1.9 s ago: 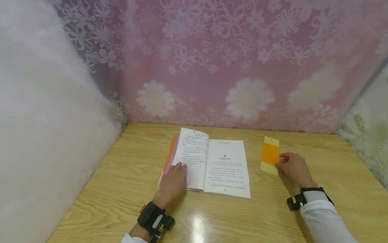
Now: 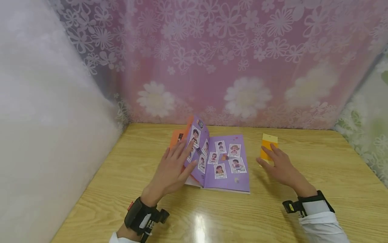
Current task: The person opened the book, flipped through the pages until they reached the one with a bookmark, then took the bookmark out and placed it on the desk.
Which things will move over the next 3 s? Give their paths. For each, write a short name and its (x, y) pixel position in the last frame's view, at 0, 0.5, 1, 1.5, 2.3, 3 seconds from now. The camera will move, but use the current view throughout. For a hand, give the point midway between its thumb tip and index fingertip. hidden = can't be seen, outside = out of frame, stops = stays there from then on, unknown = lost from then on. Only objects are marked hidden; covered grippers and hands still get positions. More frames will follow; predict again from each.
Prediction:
orange-covered paperback book: (207, 161) (207, 160) (207, 160) (208, 160) (224, 160) (226, 162)
left hand: (196, 153) (183, 149) (162, 150) (168, 153) (210, 144) (231, 176)

